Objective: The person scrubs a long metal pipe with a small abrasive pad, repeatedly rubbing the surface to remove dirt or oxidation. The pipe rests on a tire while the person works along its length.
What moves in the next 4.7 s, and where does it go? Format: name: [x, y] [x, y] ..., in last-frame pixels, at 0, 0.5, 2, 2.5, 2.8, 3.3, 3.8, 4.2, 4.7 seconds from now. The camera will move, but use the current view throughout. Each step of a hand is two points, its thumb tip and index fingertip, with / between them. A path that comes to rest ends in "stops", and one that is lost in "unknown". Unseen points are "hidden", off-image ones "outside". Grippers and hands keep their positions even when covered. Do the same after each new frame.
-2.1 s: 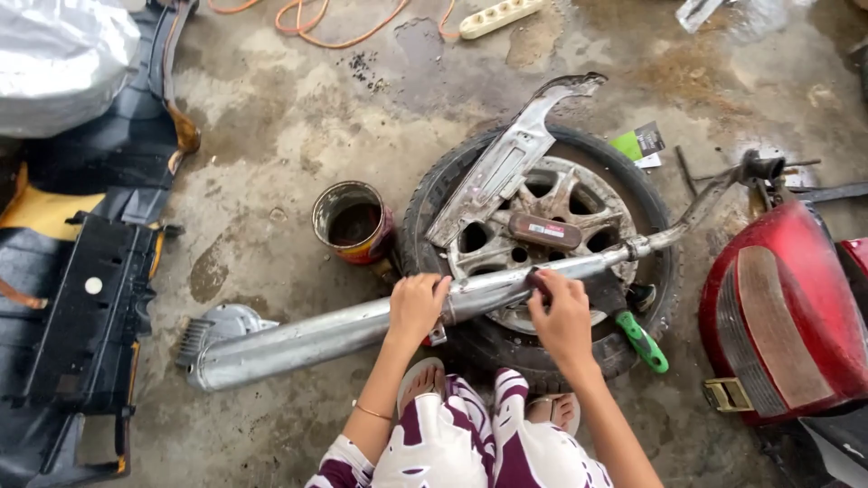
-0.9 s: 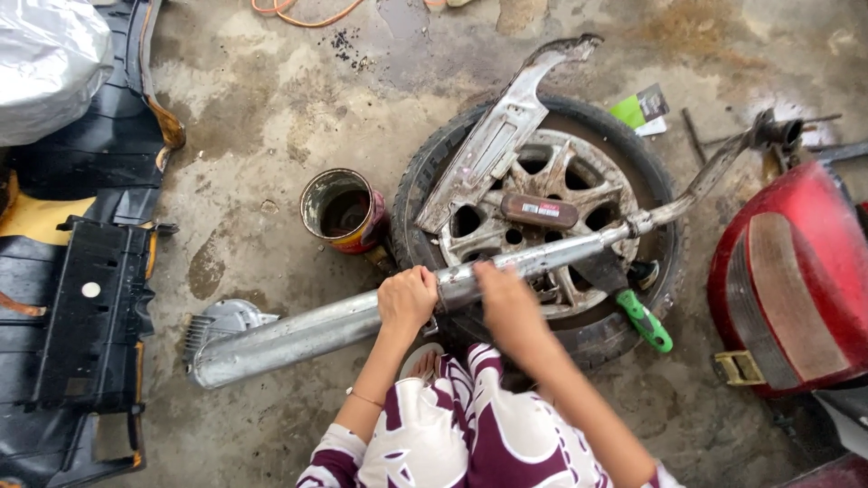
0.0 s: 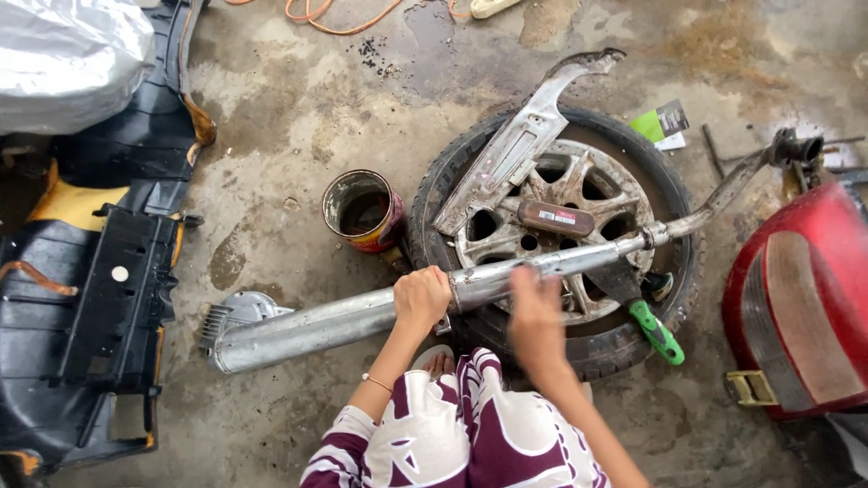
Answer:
long silver metal exhaust pipe: [481, 283] [485, 281] [488, 283] [486, 289] [488, 289] [493, 280] [495, 278] [498, 277] [530, 260]
small dark abrasive pad: [523, 272] [480, 278] [514, 258] [489, 270] [485, 278] [503, 258] hidden hidden hidden
left hand: [439, 270]/[435, 287] [443, 267]/[437, 284] [444, 270]/[442, 287] [428, 272]/[437, 262] [428, 270]/[430, 255] [412, 340]/[410, 275] [404, 328]/[408, 279] [407, 331]/[410, 277] [440, 325]/[439, 267]
right hand: [527, 291]/[512, 270] [502, 295]/[482, 274] [520, 277]/[507, 254] [499, 286]/[485, 269] [494, 294]/[481, 272] [516, 306]/[489, 259] [525, 289]/[510, 258] [528, 281]/[509, 254] [565, 270]/[545, 233]

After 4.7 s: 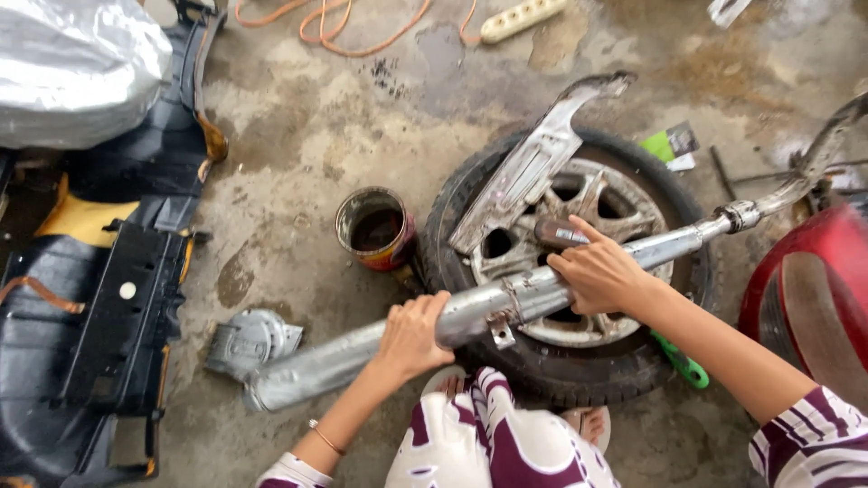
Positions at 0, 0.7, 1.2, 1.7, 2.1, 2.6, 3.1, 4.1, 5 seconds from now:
long silver metal exhaust pipe: [540, 290] [549, 270] [552, 264] [551, 269] [551, 268] [547, 261] [550, 262] [555, 283] [558, 283]
green-handled scraper: [665, 344] [665, 344] [665, 344] [660, 317] [665, 312] [673, 195] [580, 178] stops
left hand: [448, 357]/[446, 296] [484, 343]/[471, 287] [486, 336]/[474, 282] [489, 340]/[476, 285] [492, 344]/[476, 288] [490, 337]/[473, 281] [494, 339]/[476, 283] [476, 351]/[469, 296] [477, 349]/[475, 295]
right hand: [576, 302]/[555, 263] [590, 268]/[570, 245] [722, 308]/[700, 301] [665, 341]/[697, 358] [667, 337]/[709, 365] [684, 220]/[719, 211] [615, 165]/[607, 148] [665, 228]/[657, 219] [686, 236]/[657, 216]

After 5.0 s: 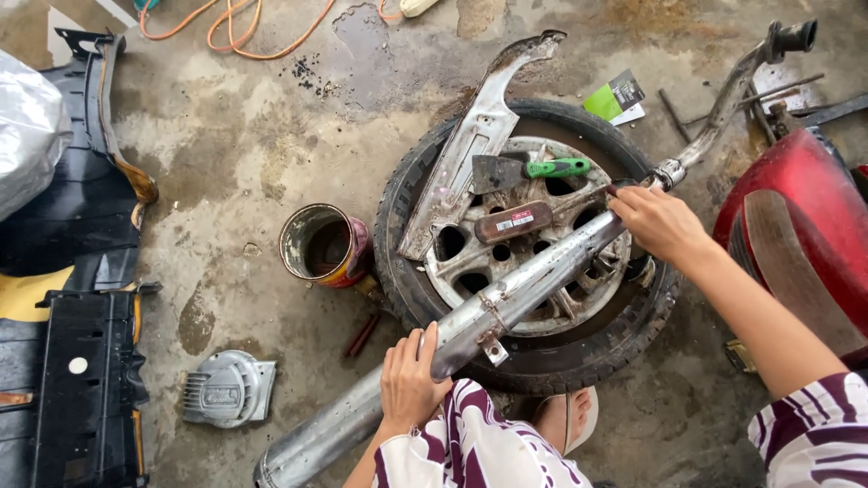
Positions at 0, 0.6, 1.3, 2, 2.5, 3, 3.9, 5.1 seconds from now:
long silver metal exhaust pipe: [518, 291] [518, 299] [494, 285] [485, 292] [488, 290] [490, 290] [486, 290] [486, 283]
small dark abrasive pad: [617, 190] [627, 196] [540, 243] [468, 294] [496, 275] [508, 255] [495, 255] [459, 296]
left hand: [447, 376]/[432, 326] [456, 372]/[435, 328] [442, 367]/[424, 310] [448, 369]/[424, 313] [447, 368]/[426, 312] [447, 363]/[425, 309] [448, 359]/[423, 310] [449, 352]/[423, 302]
right hand: [642, 216]/[610, 200] [639, 221]/[616, 206] [547, 265]/[544, 253] [469, 334]/[469, 308] [478, 300]/[488, 281] [520, 271]/[514, 250] [508, 282]/[497, 264] [473, 318]/[460, 302]

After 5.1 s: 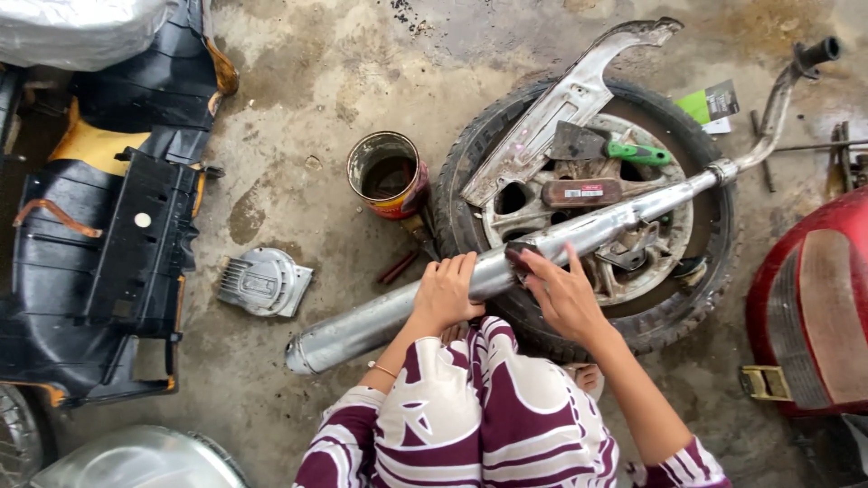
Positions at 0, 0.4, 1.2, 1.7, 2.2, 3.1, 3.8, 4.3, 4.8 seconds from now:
long silver metal exhaust pipe: [540, 252] [538, 250] [544, 250] [546, 247] [543, 246] [540, 245] [538, 245] [540, 234] [531, 237]
small dark abrasive pad: [519, 253] [530, 253] [576, 213] [527, 238] [575, 220] [517, 239] [523, 239] [579, 217] [532, 235]
left hand: [484, 308]/[473, 254] [483, 302]/[476, 252] [483, 304]/[477, 251] [489, 306]/[474, 251] [482, 305]/[474, 248] [483, 302]/[472, 248] [487, 301]/[473, 245] [481, 295]/[473, 245] [488, 297]/[471, 230]
right hand: [527, 277]/[519, 258] [550, 266]/[543, 250] [569, 228]/[573, 216] [505, 271]/[518, 245] [555, 242]/[570, 224] [495, 275]/[513, 243] [539, 274]/[525, 260] [550, 243]/[568, 217] [512, 271]/[532, 234]

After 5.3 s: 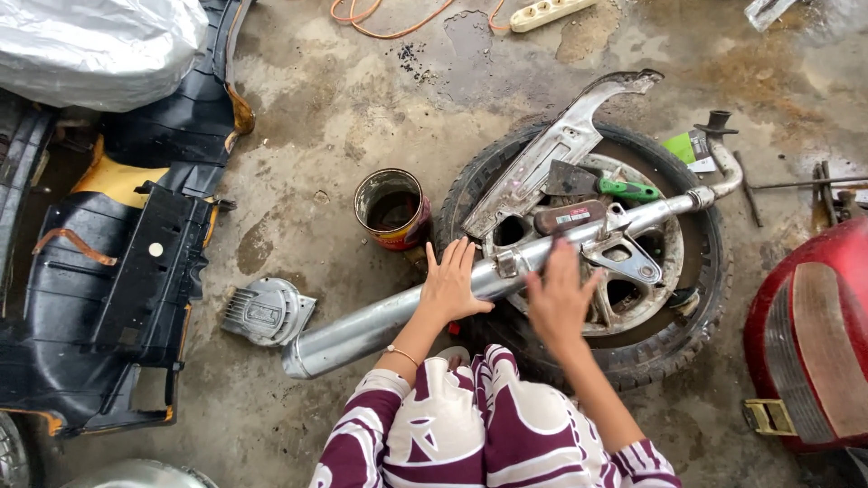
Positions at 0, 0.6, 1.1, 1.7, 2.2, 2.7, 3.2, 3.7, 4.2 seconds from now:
small dark abrasive pad: [559, 241] [540, 247] [554, 234] [555, 243] [523, 250] [563, 231] [523, 252] [565, 233] [533, 256]
right hand: [522, 272]/[550, 243] [509, 277]/[528, 248] [533, 263]/[550, 234] [530, 275]/[549, 242] [495, 297]/[515, 261] [535, 264]/[556, 239] [503, 289]/[516, 262] [543, 261]/[560, 243] [512, 282]/[527, 256]

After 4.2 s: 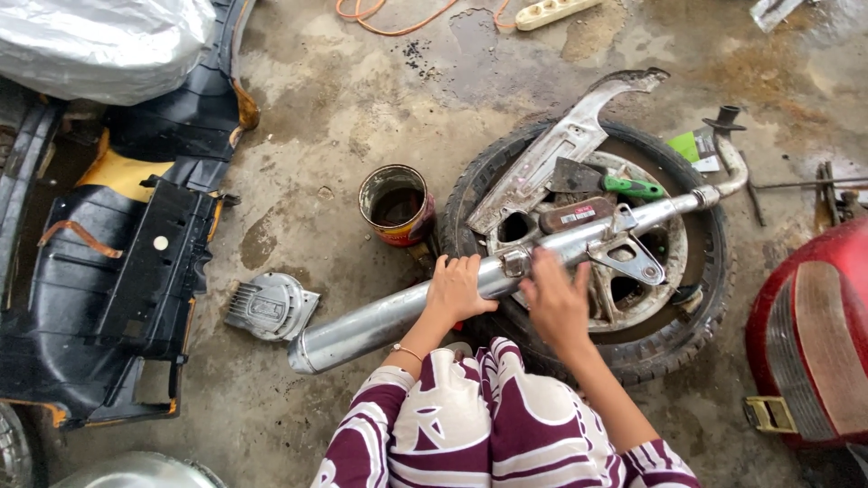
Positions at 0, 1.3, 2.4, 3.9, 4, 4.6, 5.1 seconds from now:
small dark abrasive pad: [538, 253] [574, 253] [574, 248] [577, 250] [554, 259] [552, 257] [564, 252]
right hand: [517, 279]/[532, 253] [530, 285]/[567, 252] [543, 278]/[567, 247] [540, 281]/[569, 251] [512, 297]/[542, 262] [513, 288]/[544, 255] [531, 281]/[558, 252]

